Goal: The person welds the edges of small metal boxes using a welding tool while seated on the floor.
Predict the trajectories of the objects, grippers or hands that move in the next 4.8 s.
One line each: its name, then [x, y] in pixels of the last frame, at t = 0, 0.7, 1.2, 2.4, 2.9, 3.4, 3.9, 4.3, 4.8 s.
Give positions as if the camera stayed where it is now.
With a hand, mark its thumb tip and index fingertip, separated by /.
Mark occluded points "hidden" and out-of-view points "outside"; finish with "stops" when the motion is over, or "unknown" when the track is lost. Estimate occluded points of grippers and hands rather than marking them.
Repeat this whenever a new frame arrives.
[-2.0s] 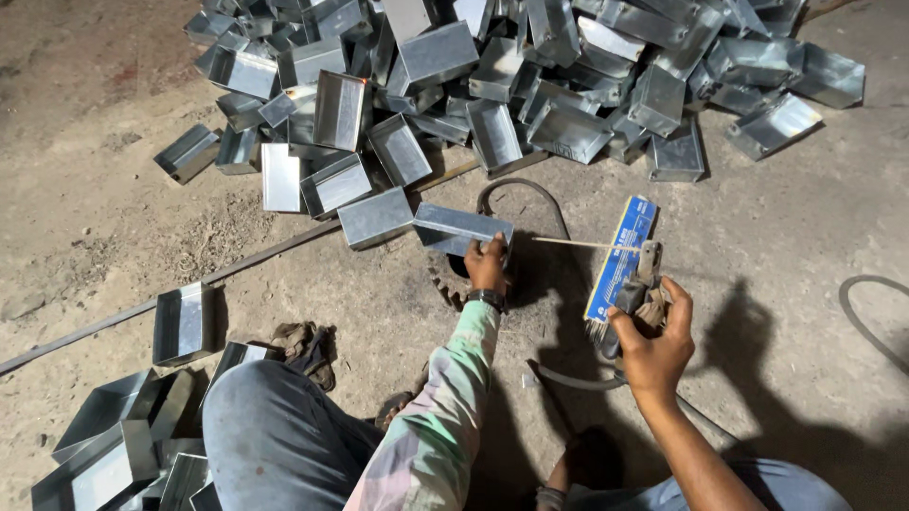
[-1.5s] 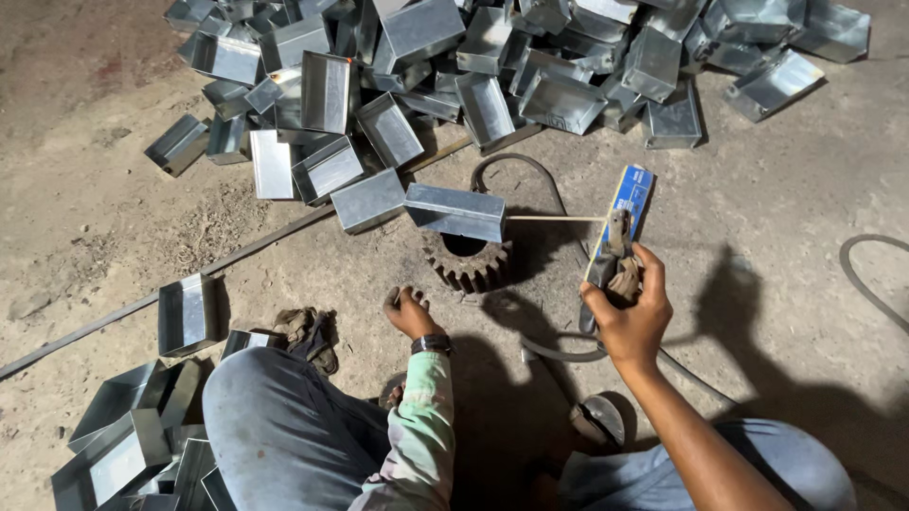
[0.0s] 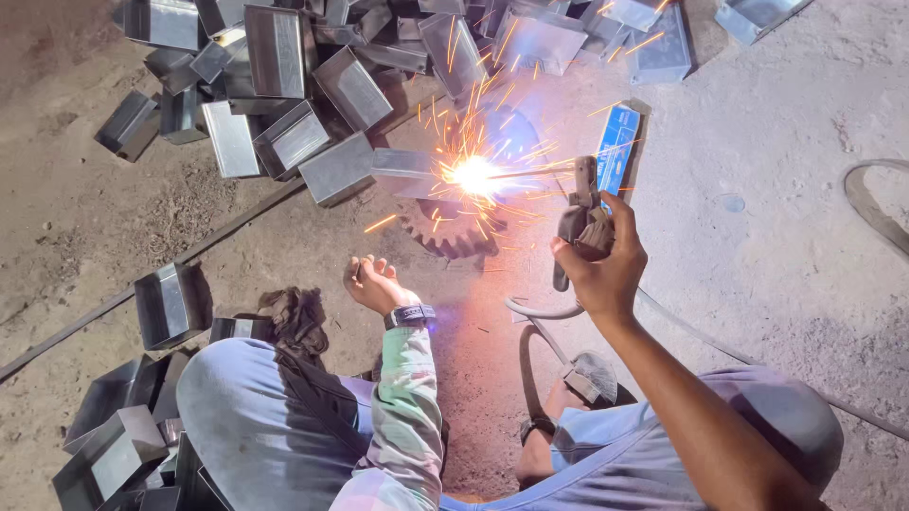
welding electrode holder with rod: [579, 221] [589, 219] [593, 222] [586, 218] [578, 218] [578, 218] [578, 218] [577, 217] [610, 206]
small galvanized metal box: [423, 176] [423, 176] [425, 176] [428, 194] [428, 194] [428, 194] [428, 194] [428, 194] [442, 186]
left hand: [366, 263]/[357, 261] [378, 244]/[379, 243] [395, 166]/[389, 167] [351, 226]/[351, 219] [332, 231]/[335, 227] [331, 232]/[334, 227] [339, 229]/[339, 224] [348, 226]/[350, 221] [434, 199]/[434, 173]
right hand: [562, 243]/[602, 195] [563, 238]/[607, 192] [566, 240]/[616, 201] [561, 237]/[605, 196] [555, 238]/[600, 197] [556, 238]/[601, 196] [557, 238]/[597, 195] [555, 237]/[598, 194] [583, 222]/[633, 187]

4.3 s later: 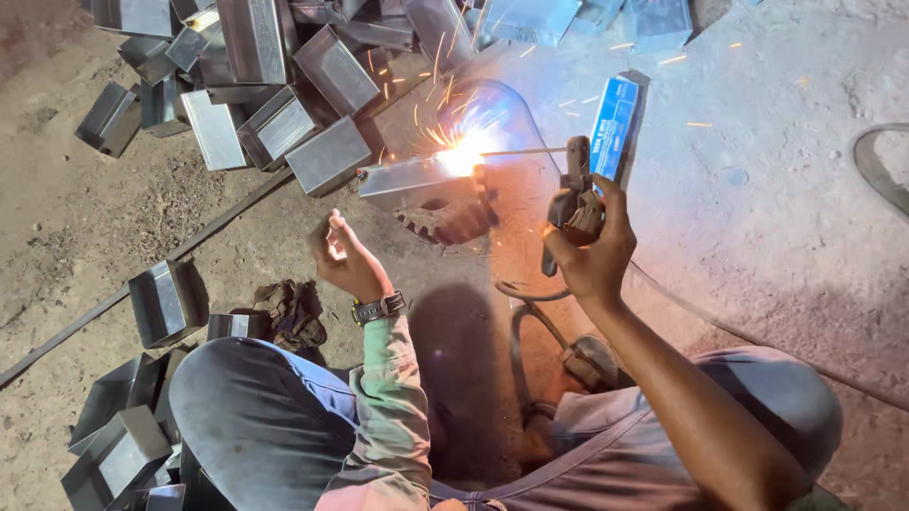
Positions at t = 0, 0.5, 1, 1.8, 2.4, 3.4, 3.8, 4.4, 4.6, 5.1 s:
welding electrode holder with rod: [571, 202] [605, 189] [590, 197] [577, 206] [574, 207] [593, 188] [597, 191] [582, 207] [581, 214] [577, 216]
small galvanized metal box: [416, 180] [431, 172] [429, 199] [420, 160] [420, 160] [418, 158] [419, 157] [432, 180] [420, 178] [420, 178]
left hand: [334, 219]/[336, 213] [425, 185]/[423, 158] [424, 173]/[432, 183] [373, 187]/[366, 190] [343, 232]/[333, 231] [385, 170]/[380, 170] [414, 137]/[412, 133] [419, 166]/[412, 157] [381, 171]/[377, 170] [340, 180]/[338, 184]
right hand: [548, 223]/[592, 176] [577, 207]/[629, 169] [564, 219]/[611, 180] [553, 228]/[599, 185] [552, 226]/[598, 179] [561, 218]/[613, 175] [569, 214]/[621, 175] [556, 229]/[604, 187] [557, 237]/[602, 193] [560, 240]/[596, 191]

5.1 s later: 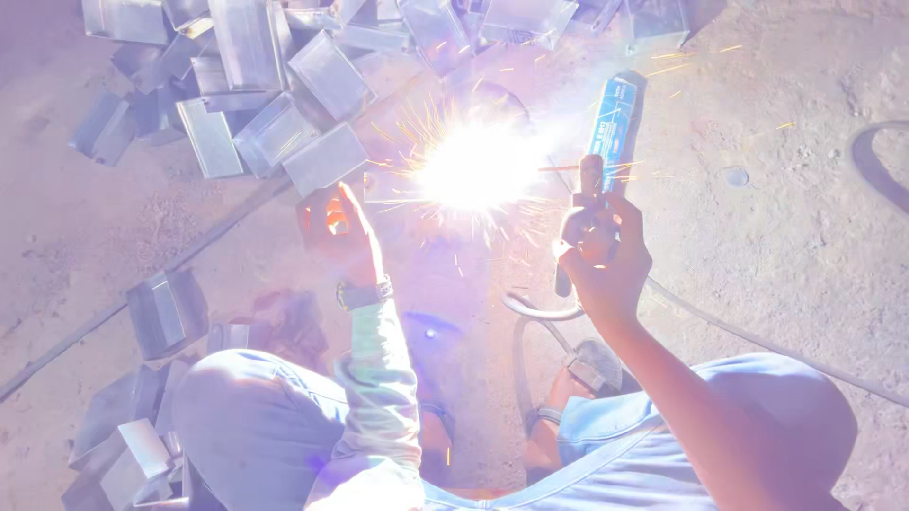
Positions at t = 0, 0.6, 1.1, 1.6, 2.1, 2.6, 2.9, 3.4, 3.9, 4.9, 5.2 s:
welding electrode holder with rod: [584, 223] [587, 221] [671, 205] [653, 182] [636, 213] [642, 202] [658, 223] [618, 206] [604, 224] [566, 222] [563, 220]
small galvanized metal box: [423, 186] [423, 186] [427, 191] outside outside hidden hidden hidden hidden hidden hidden
small galvanized metal box: hidden hidden hidden hidden hidden hidden [244, 425] [196, 248] [419, 170] stops
left hand: [343, 189]/[341, 193] [357, 183]/[352, 180] [428, 202]/[432, 189] outside [133, 365]/[100, 358] [237, 441]/[229, 427] [257, 410]/[251, 412] [137, 215]/[130, 180] [374, 164]/[361, 144] [367, 256]/[348, 252] [365, 258]/[347, 253]
right hand: [567, 247]/[603, 198] [564, 241]/[603, 194] [653, 206]/[706, 172] [643, 180]/[686, 160] [649, 171]/[657, 171] [652, 154]/[651, 159] [663, 175]/[661, 180] [587, 223]/[642, 179] [573, 246]/[627, 200] [534, 246]/[589, 195] [533, 247]/[584, 196]

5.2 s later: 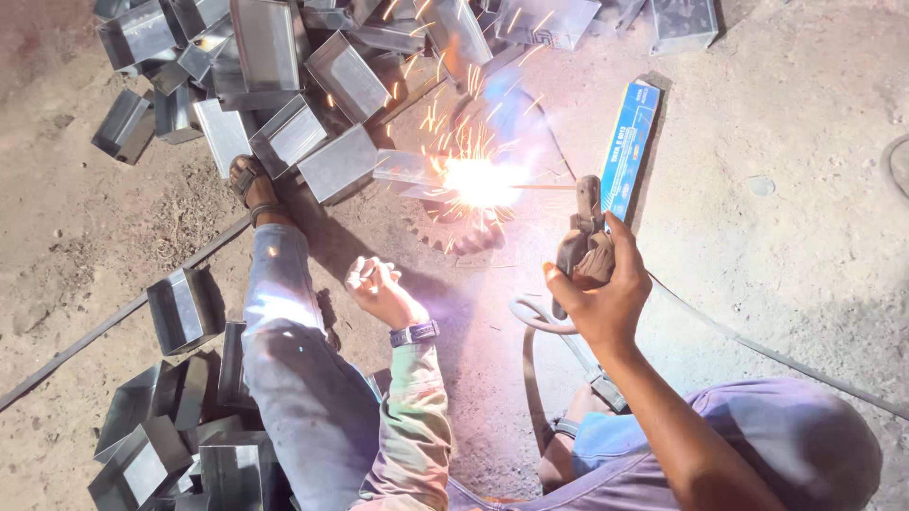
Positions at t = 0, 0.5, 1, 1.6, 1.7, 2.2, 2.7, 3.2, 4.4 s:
welding electrode holder with rod: [582, 241] [584, 244] [579, 241] [611, 193] [610, 194] [579, 211] [575, 209] [568, 212] [586, 210]
left hand: [379, 267]/[361, 261] [377, 263]/[361, 258] [387, 256]/[373, 249] [417, 158]/[395, 139] [414, 152]/[407, 140] [397, 158]/[395, 142] [332, 258]/[328, 250] [338, 256]/[335, 249] [442, 181]/[436, 156]
right hand: [551, 268]/[605, 217] [556, 271]/[605, 217] [549, 267]/[604, 215] [573, 207]/[630, 177] [576, 206]/[634, 174] [549, 231]/[600, 180] [546, 229]/[597, 182] [538, 230]/[589, 182] [555, 224]/[612, 183]

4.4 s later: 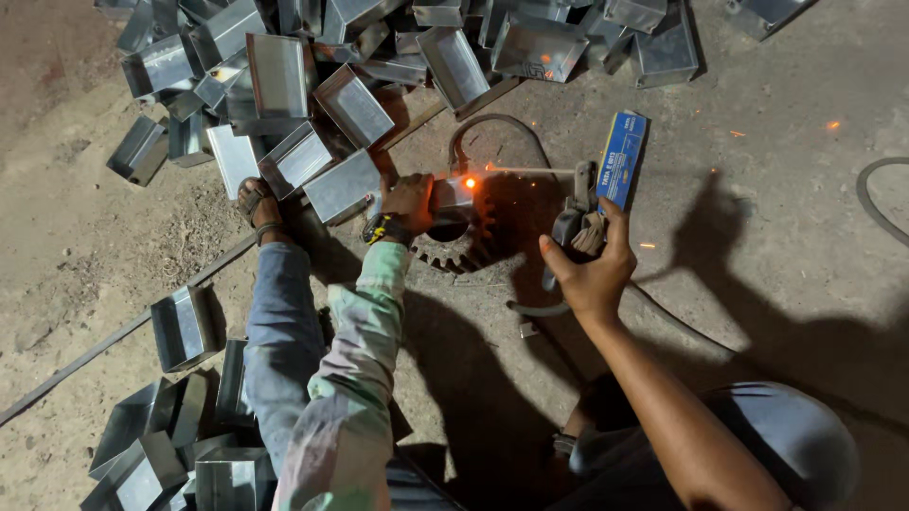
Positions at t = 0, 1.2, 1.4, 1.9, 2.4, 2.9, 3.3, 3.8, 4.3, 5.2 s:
welding electrode holder with rod: [575, 223] [563, 236] [561, 238] [559, 242] [559, 241] [565, 238] [583, 237] [566, 250] [555, 252] [554, 253]
left hand: [441, 198]/[435, 175] [420, 187]/[414, 195] [383, 228]/[373, 230] [352, 268]/[335, 270] [357, 266]/[344, 268] [394, 256]/[375, 244] [414, 176]/[397, 164] [440, 185]/[442, 179] [346, 248]/[346, 241] [354, 251]/[354, 243]
right hand: [546, 236]/[598, 197] [533, 256]/[586, 210] [532, 259]/[585, 212] [532, 265]/[578, 217] [533, 265]/[578, 216] [536, 259]/[586, 212] [545, 250]/[605, 225] [532, 264]/[593, 231] [522, 271]/[577, 233] [522, 271]/[582, 233]

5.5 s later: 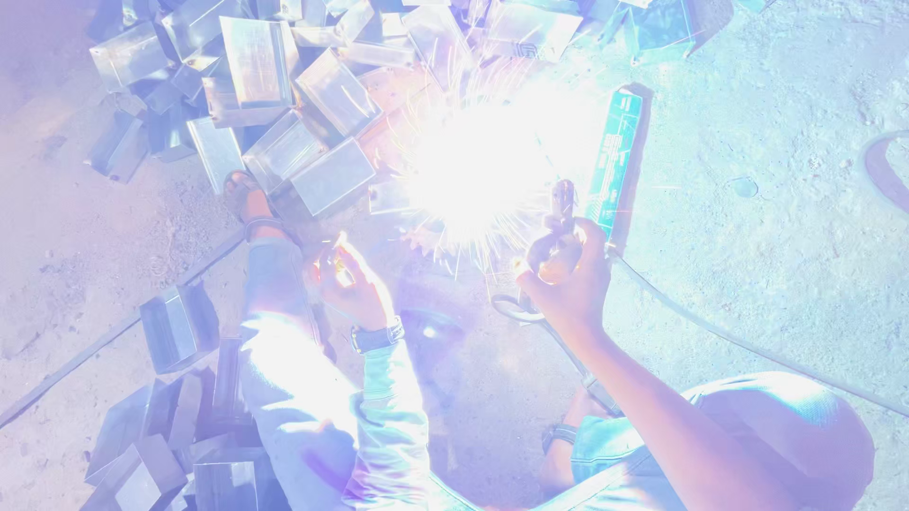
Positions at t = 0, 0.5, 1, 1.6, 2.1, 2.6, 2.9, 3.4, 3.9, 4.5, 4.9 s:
welding electrode holder with rod: [552, 240] [551, 241] [551, 239] [591, 216] [601, 211] [603, 212] [594, 221] [593, 250] [588, 251] [579, 240] [555, 251]
small galvanized metal box: [423, 197] [423, 197] [423, 197] [423, 197] [438, 207] outside outside hidden hidden hidden hidden
small galvanized metal box: hidden hidden hidden hidden hidden hidden hidden [212, 456] [158, 398] [425, 176] [431, 183]
left hand: [336, 254]/[329, 242] [344, 247]/[344, 236] [347, 244]/[346, 232] [398, 221]/[391, 211] [425, 216]/[433, 202] [154, 34]/outside [167, 272]/[137, 276] [240, 433]/[192, 456] [149, 384]/[167, 396] [479, 193]/[472, 199] [468, 226]/[443, 212]
right hand: [519, 264]/[572, 223] [518, 262]/[577, 220] [519, 263]/[571, 220] [546, 236]/[610, 203] [562, 227]/[628, 203] [568, 216]/[629, 199] [563, 223]/[624, 205] [574, 224]/[587, 217] [566, 231]/[591, 218] [543, 250]/[604, 218] [522, 270]/[583, 224]

